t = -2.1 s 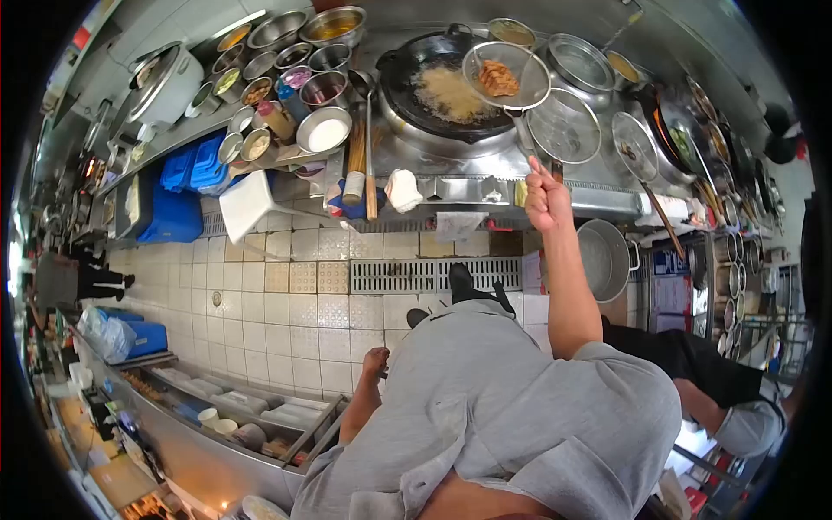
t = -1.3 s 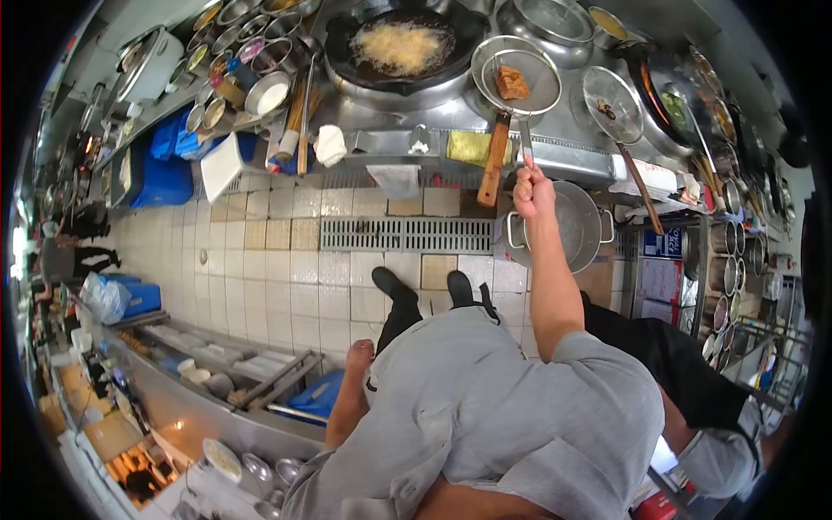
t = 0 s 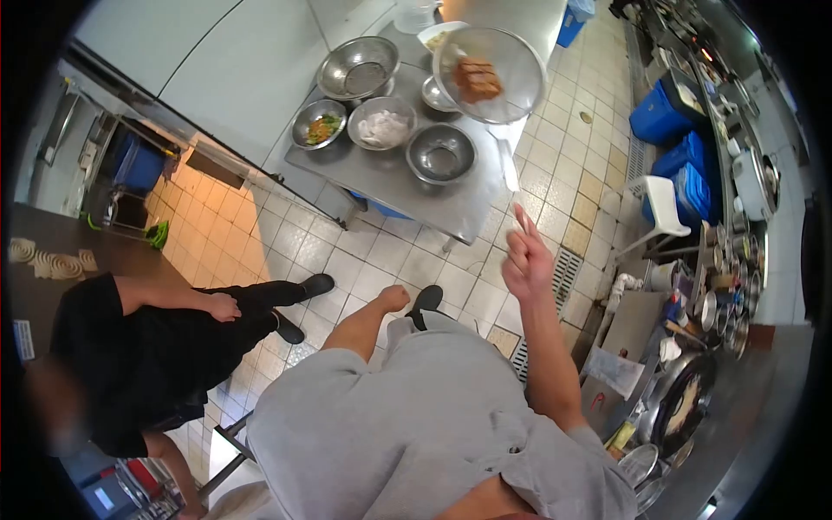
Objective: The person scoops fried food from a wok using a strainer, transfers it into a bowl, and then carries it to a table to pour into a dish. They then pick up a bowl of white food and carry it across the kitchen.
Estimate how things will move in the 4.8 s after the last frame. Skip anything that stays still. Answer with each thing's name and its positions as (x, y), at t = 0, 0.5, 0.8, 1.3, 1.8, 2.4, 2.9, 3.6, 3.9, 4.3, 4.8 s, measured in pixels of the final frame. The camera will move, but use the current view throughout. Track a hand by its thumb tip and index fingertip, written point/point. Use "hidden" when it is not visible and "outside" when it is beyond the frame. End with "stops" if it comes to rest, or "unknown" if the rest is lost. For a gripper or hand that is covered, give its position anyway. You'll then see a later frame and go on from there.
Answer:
metal-handled mesh strainer: (489, 77) (357, 34) (398, 32) (733, 321) (701, 455) (696, 438) (697, 437) (694, 442) (694, 442) (694, 445) (675, 489)
brown fried meat slab: (476, 79) (350, 79) (350, 79) (350, 79) (350, 79) hidden hidden hidden hidden hidden hidden
bunch of yellow fried cubes: hidden hidden hidden hidden hidden hidden (684, 421) (686, 422) (688, 422) (687, 428) (675, 469)
left hand: (408, 298)/(403, 301) (374, 323)/(378, 325) (384, 305)/(384, 308) (420, 289)/(417, 285) (569, 336)/(565, 334) (546, 313)/(543, 314) (576, 319)/(571, 317) (571, 318)/(566, 315) (568, 316)/(563, 315) (554, 307)/(549, 303) (595, 332)/(592, 331)
right hand: (525, 233)/(520, 210) (408, 138)/(404, 124) (420, 153)/(421, 134) (639, 404)/(649, 391) (658, 471)/(662, 469) (660, 458)/(663, 455) (657, 462)/(660, 459) (657, 461)/(659, 460) (659, 460)/(662, 457) (658, 463)/(661, 460) (632, 500)/(636, 498)

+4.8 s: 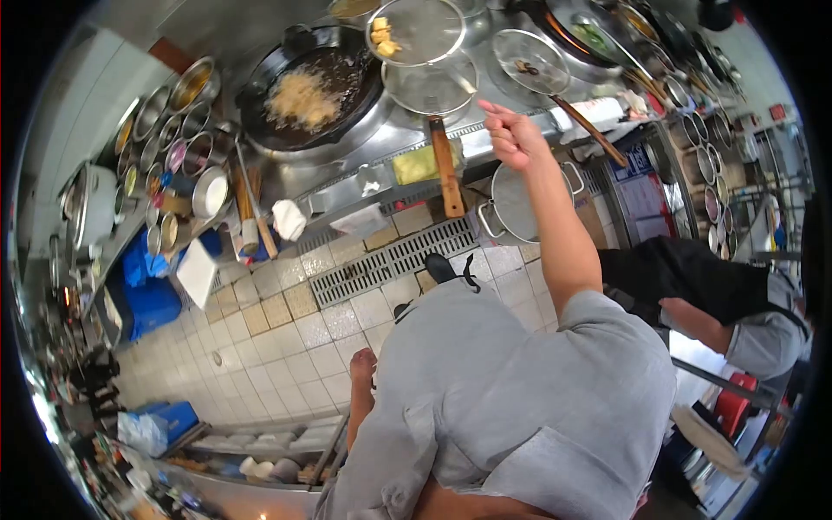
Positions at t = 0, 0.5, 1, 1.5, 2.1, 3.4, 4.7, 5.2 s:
metal-handled mesh strainer: (416, 31) (540, 51) outside (316, 60) (283, 97) (313, 81) (331, 74) (337, 56)
bunch of yellow fried cubes: (383, 36) (525, 65) (517, 68) stops
left hand: (369, 352)/(370, 348) (371, 346)/(375, 349) (373, 352)/(374, 349) (391, 373)/(390, 370) (385, 370)/(386, 367) stops
right hand: (496, 116)/(486, 104) (571, 129)/(567, 117) (529, 106)/(525, 89) (382, 107)/(374, 100) (368, 126)/(358, 118) (397, 116)/(389, 109) (391, 115)/(385, 112) (392, 103)/(387, 98)

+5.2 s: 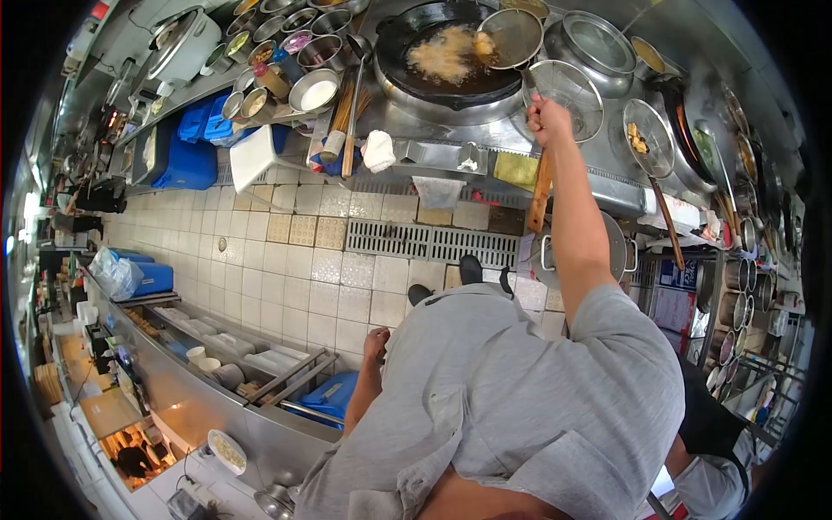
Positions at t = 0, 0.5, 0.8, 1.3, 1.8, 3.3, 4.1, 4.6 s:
metal-handled mesh strainer: (510, 39) (498, 38) (497, 45) (618, 65) (655, 122) (435, 42) (449, 47) (471, 41)
single yellow fried cube: (484, 45) (471, 54) (469, 55) (588, 56) hidden hidden hidden hidden
batch of fried meat pieces: (441, 55) (441, 55) (441, 55) (441, 55) (441, 55) (417, 55) (436, 63) (456, 65)
left hand: (387, 331)/(387, 330) (387, 340)/(388, 337) (388, 331)/(390, 331) (385, 322)/(387, 323) (389, 304)/(390, 303) (389, 339)/(389, 339) stops
right hand: (534, 105)/(532, 98) (532, 104)/(529, 97) (536, 115)/(532, 109) (634, 165)/(634, 153) (666, 202)/(672, 194) (510, 116)/(501, 106) (528, 135)/(522, 121) (541, 134)/(537, 119)

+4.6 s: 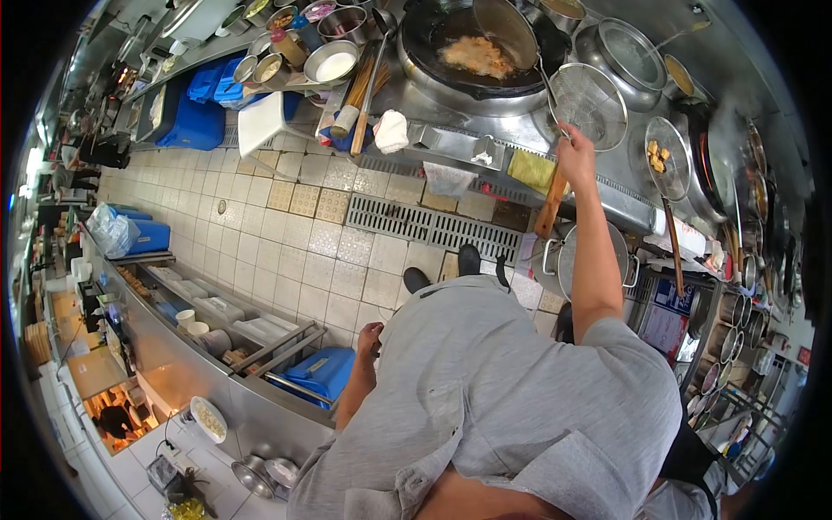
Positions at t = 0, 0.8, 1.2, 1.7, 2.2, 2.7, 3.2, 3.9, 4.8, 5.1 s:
metal-handled mesh strainer: (506, 32) (565, 6) (546, 9) (542, 40) (559, 29) (533, 42) (511, 53) (492, 54) (595, 4) (599, 2)
batch of fried meat pieces: (476, 56) (476, 56) (476, 56) (476, 56) (476, 56) (476, 56) (471, 50) (465, 60) (485, 41) (485, 41)
left hand: (381, 324)/(382, 323) (406, 348)/(407, 348) (401, 351)/(403, 351) (374, 369)/(377, 367) (365, 349)/(368, 348) (386, 356)/(386, 354) (381, 344)/(382, 343) (374, 352)/(376, 351) (389, 337)/(392, 335) (395, 327)/(394, 326)
right hand: (564, 140)/(562, 124) (592, 80)/(597, 72) (559, 109)/(561, 91) (539, 149)/(547, 133) (557, 123)/(561, 106) (537, 121)/(538, 110) (539, 141)/(537, 130) (535, 156)/(535, 139) (610, 89)/(613, 77) (614, 90)/(617, 77)

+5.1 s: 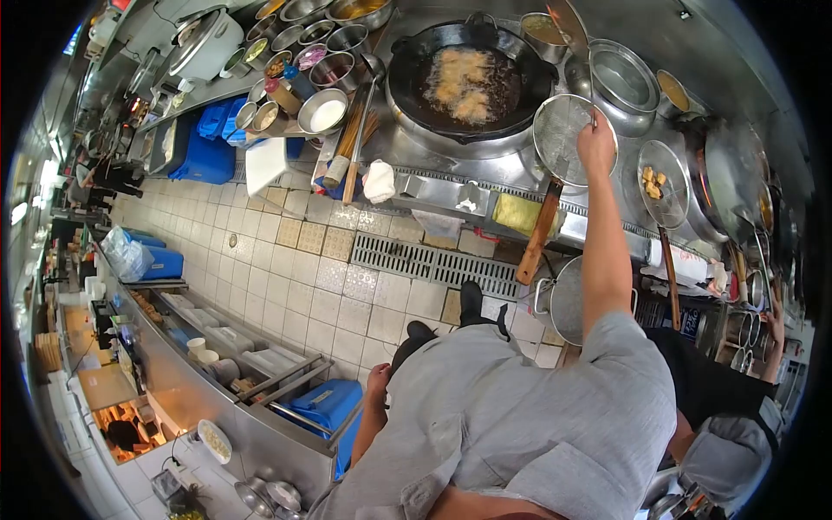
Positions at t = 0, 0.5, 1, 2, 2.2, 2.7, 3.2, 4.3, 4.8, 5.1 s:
metal-handled mesh strainer: (571, 30) (522, 57) (490, 95) (476, 80) (487, 90) (483, 102) (462, 72) (490, 74) stops
batch of fried meat pieces: (460, 84) (460, 84) (442, 94) (457, 78) (453, 82) (450, 80) (452, 72) (461, 86) (461, 94) (462, 95)
left hand: (389, 366)/(388, 364) (377, 350)/(379, 355) (372, 363)/(376, 361) (373, 358)/(376, 355) stops
right hand: (592, 125)/(595, 110) (546, 146)/(544, 138) (523, 162)/(525, 170) (509, 145)/(511, 150) (529, 154)/(530, 157) (553, 146)/(550, 142) (495, 138)/(498, 140) (542, 147)/(543, 151) (550, 166)/(551, 161) (553, 168)/(554, 164)

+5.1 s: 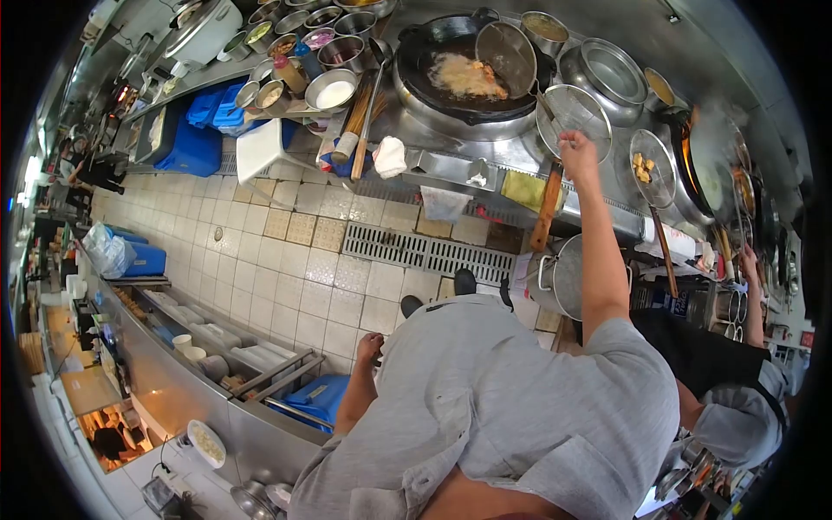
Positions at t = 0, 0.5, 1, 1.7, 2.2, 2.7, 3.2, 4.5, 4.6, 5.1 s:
metal-handled mesh strainer: (506, 60) (553, 28) (569, 23) (580, 48) (576, 130) stops
right hand: (565, 141)/(565, 138) (602, 118)/(602, 111) (591, 110)/(594, 101) (589, 159)/(590, 153) (565, 217)/(560, 218) (537, 255)/(528, 259) (491, 292)/(496, 295) (513, 285)/(515, 286) (513, 286)/(515, 287) (510, 291)/(511, 292)

